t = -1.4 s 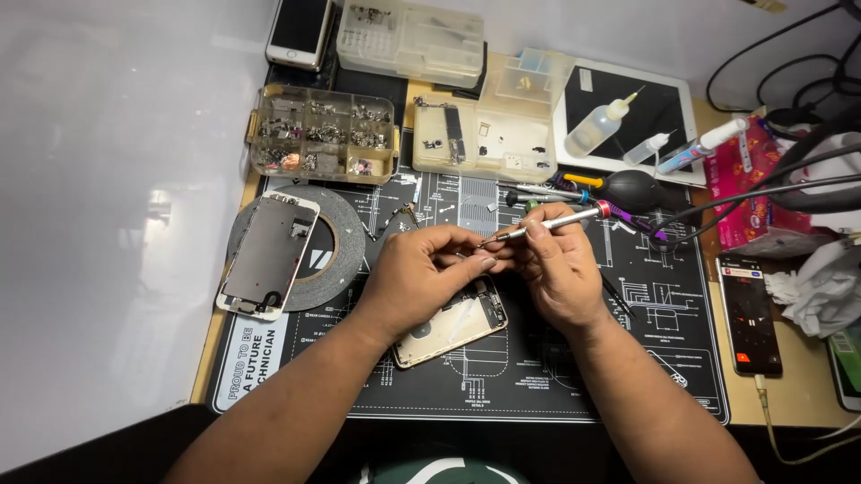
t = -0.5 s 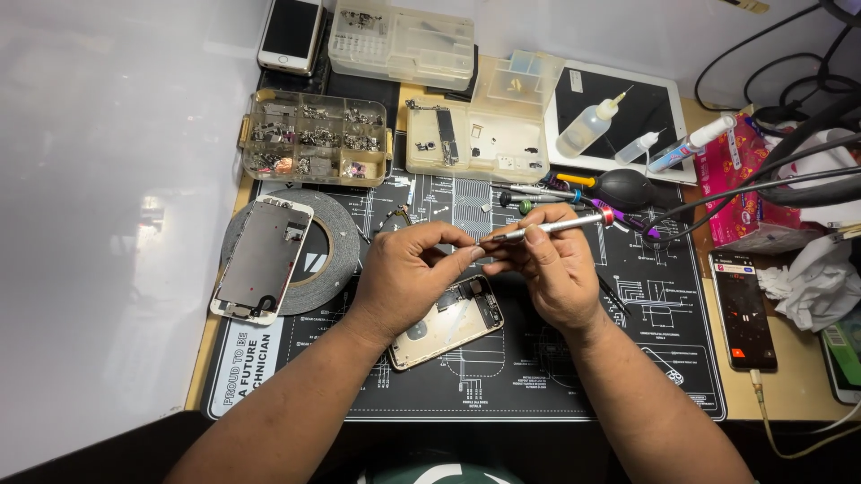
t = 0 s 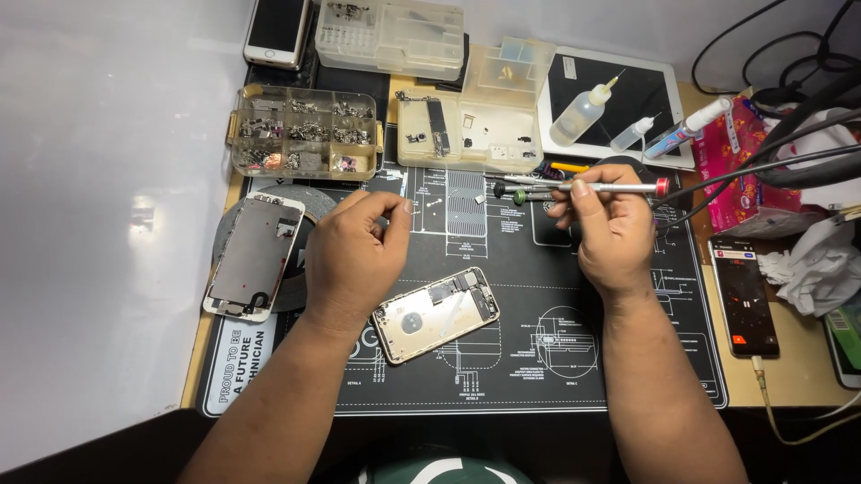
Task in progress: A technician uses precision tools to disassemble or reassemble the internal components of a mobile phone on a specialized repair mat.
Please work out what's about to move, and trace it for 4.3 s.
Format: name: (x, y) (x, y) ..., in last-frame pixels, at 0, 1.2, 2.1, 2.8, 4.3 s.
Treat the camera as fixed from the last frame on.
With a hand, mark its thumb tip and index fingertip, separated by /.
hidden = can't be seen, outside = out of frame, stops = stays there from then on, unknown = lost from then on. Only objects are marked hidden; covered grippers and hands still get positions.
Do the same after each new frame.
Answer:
silver screwdriver with red cap: (608, 187) (599, 197) (587, 202) stops
left hand: (398, 207)/(406, 215) (421, 240)/(421, 238) (424, 243)/(427, 242) (434, 242)/(429, 243) (432, 244)/(426, 247)
right hand: (580, 184)/(579, 180) (571, 209)/(567, 204) (561, 213)/(558, 208) (562, 215)/(562, 212) (567, 212)/(565, 208)

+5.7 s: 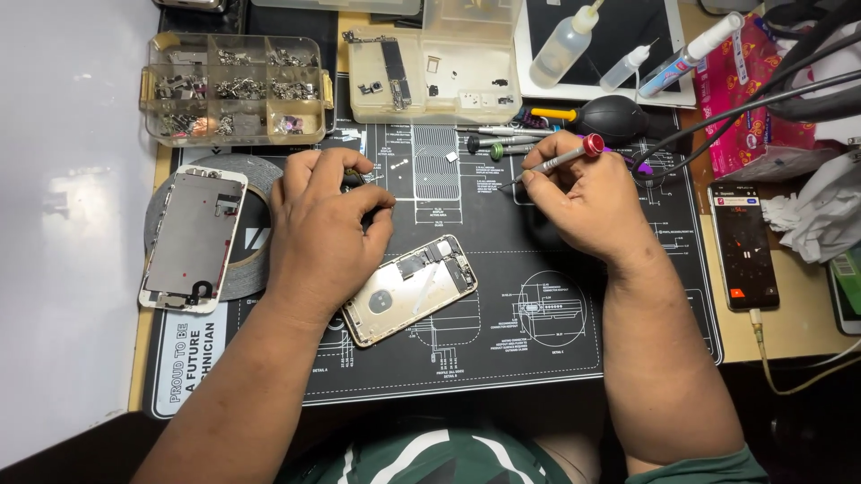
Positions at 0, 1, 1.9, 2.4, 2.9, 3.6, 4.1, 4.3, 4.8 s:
silver screwdriver with red cap: (557, 163) (556, 149) (517, 178) (506, 187) (504, 185) (503, 187) (524, 175) (559, 160) (568, 243)
left hand: (377, 216)/(383, 214) (383, 215)/(381, 218) (420, 239)/(415, 226) (428, 239)/(422, 232) (425, 232)/(418, 229) (423, 229)/(417, 231) (420, 229)/(416, 229) (422, 238)/(416, 240) (440, 328)/(444, 310)
right hand: (532, 179)/(529, 173) (530, 149)/(525, 152) (491, 188)/(490, 178) (485, 195)/(481, 183) (482, 195)/(479, 183) (481, 196)/(477, 185) (496, 184)/(496, 173) (526, 166)/(530, 156) (533, 257)/(593, 186)

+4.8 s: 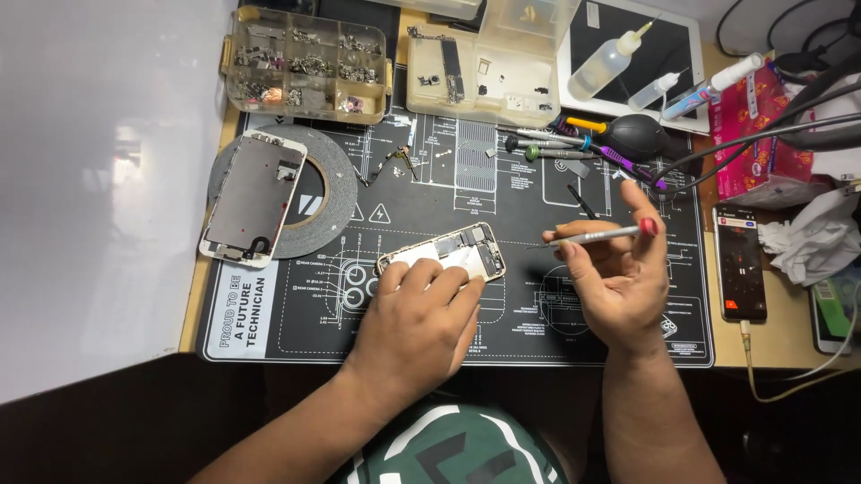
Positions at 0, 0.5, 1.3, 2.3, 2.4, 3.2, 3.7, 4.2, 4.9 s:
silver screwdriver with red cap: (597, 237) (571, 252) (506, 227) (485, 230) (484, 229) (491, 227) (495, 222) (523, 222) (498, 214)
left hand: (476, 302)/(479, 287) (486, 296)/(487, 269) (477, 299)/(465, 248) (474, 299)/(466, 246) (475, 299)/(468, 241) (477, 297)/(465, 246) (474, 293)/(468, 244) (476, 297)/(467, 254) (477, 296)/(468, 244)
right hand: (563, 247)/(626, 188) (540, 267)/(625, 212) (497, 243)/(540, 188) (491, 244)/(491, 199) (494, 235)/(491, 197) (498, 237)/(504, 196) (481, 231)/(496, 193) (501, 234)/(588, 180) (484, 228)/(526, 171)

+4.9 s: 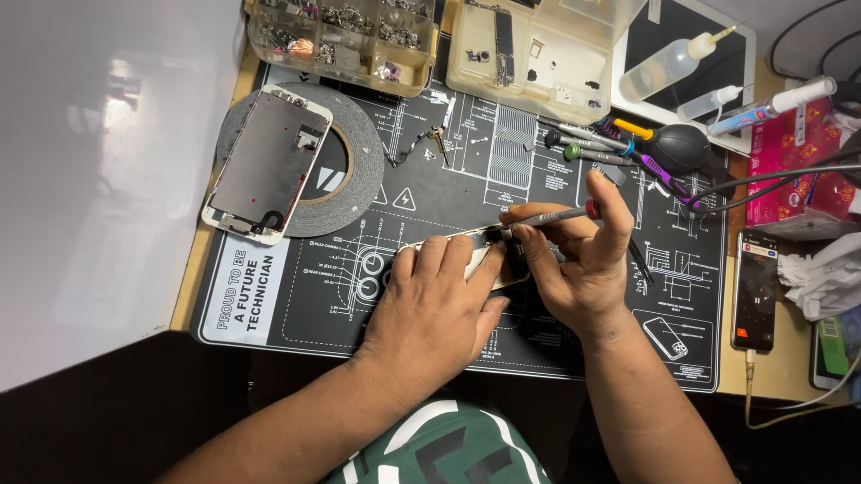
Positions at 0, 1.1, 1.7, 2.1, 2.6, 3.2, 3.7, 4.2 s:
silver screwdriver with red cap: (545, 219) (550, 220) (648, 233) (616, 215) (599, 207) stops
gold phone back housing: (468, 261) (467, 261) (480, 262) (489, 257) (494, 250) (493, 247) (492, 248) (499, 246)
left hand: (501, 302)/(500, 246) (504, 293)/(501, 239) (512, 289)/(509, 235) (522, 282)/(518, 231) (527, 271)/(525, 227) (526, 270)/(531, 224) (525, 271)/(528, 226) (528, 270)/(518, 210)
right hand: (523, 232)/(589, 178) (527, 232)/(589, 181) (608, 240)/(752, 198) (579, 228)/(693, 167) (572, 225)/(636, 168) (569, 223)/(632, 171) (569, 223)/(628, 178) (570, 220)/(627, 178)

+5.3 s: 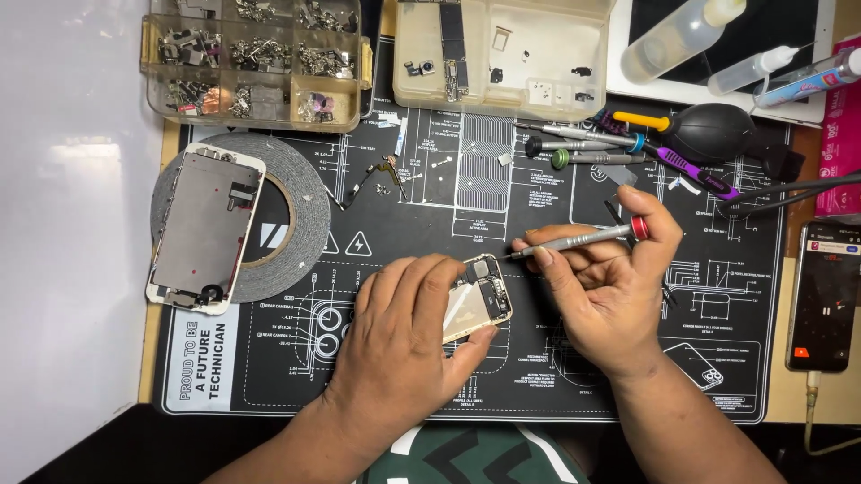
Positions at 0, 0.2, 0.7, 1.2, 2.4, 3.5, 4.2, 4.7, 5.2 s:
silver screwdriver with red cap: (579, 241) (575, 247) (571, 255) (532, 282) (492, 308) (508, 298) stops
gold phone back housing: (452, 304) (451, 303) (447, 303) (445, 307) (422, 321) (435, 313) (442, 307) stops
left hand: (490, 328)/(458, 270) (490, 329)/(458, 270) (494, 329)/(464, 285) (486, 333)/(447, 268) (468, 358)/(443, 297) (477, 327)/(466, 267) (474, 330)/(460, 285) (483, 326)/(461, 286) (485, 331)/(469, 280)
right hand: (544, 257)/(614, 201) (542, 262)/(616, 206) (536, 267)/(614, 216) (505, 295)/(565, 250) (482, 316)/(489, 286) (514, 304)/(529, 271) (516, 310)/(528, 284) (513, 305)/(530, 275) (514, 300)/(531, 274)

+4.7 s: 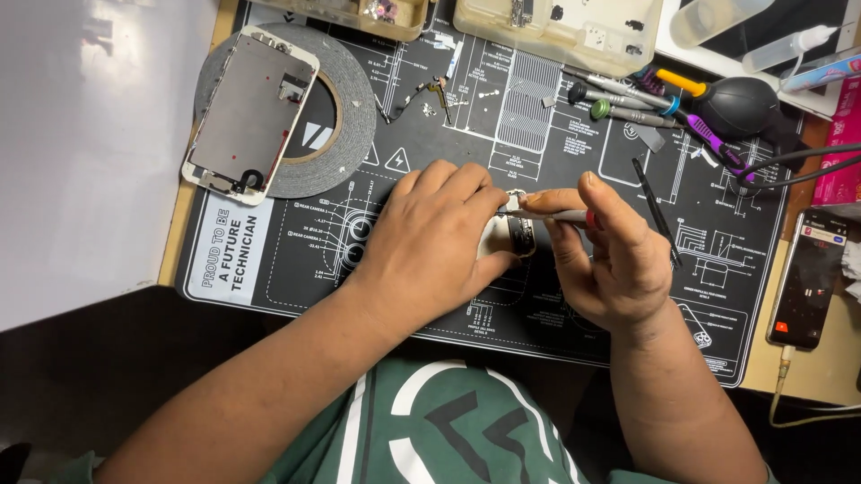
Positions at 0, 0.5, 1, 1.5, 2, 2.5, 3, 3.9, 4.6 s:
silver screwdriver with red cap: (556, 215) (557, 215) (550, 214) (551, 212) (547, 212) (529, 215) (533, 208) (560, 210) (690, 256)
gold phone back housing: (479, 231) (475, 234) (465, 247) (460, 246) (460, 246) (459, 247) (464, 244) (466, 243) (467, 235)
left hand: (513, 253)/(498, 210) (512, 260)/(506, 207) (495, 233)/(526, 195) (488, 241)/(512, 217) (493, 268)/(516, 212) (474, 255)/(518, 210) (478, 246)/(520, 209) (480, 253)/(536, 191) (455, 292)/(443, 200)
right hand: (555, 224)/(591, 178) (555, 221)/(594, 176) (553, 222)/(593, 174) (555, 219)/(593, 175) (551, 220)/(589, 174) (525, 230)/(552, 194) (537, 207)/(564, 172) (539, 218)/(605, 160) (642, 245)/(643, 231)

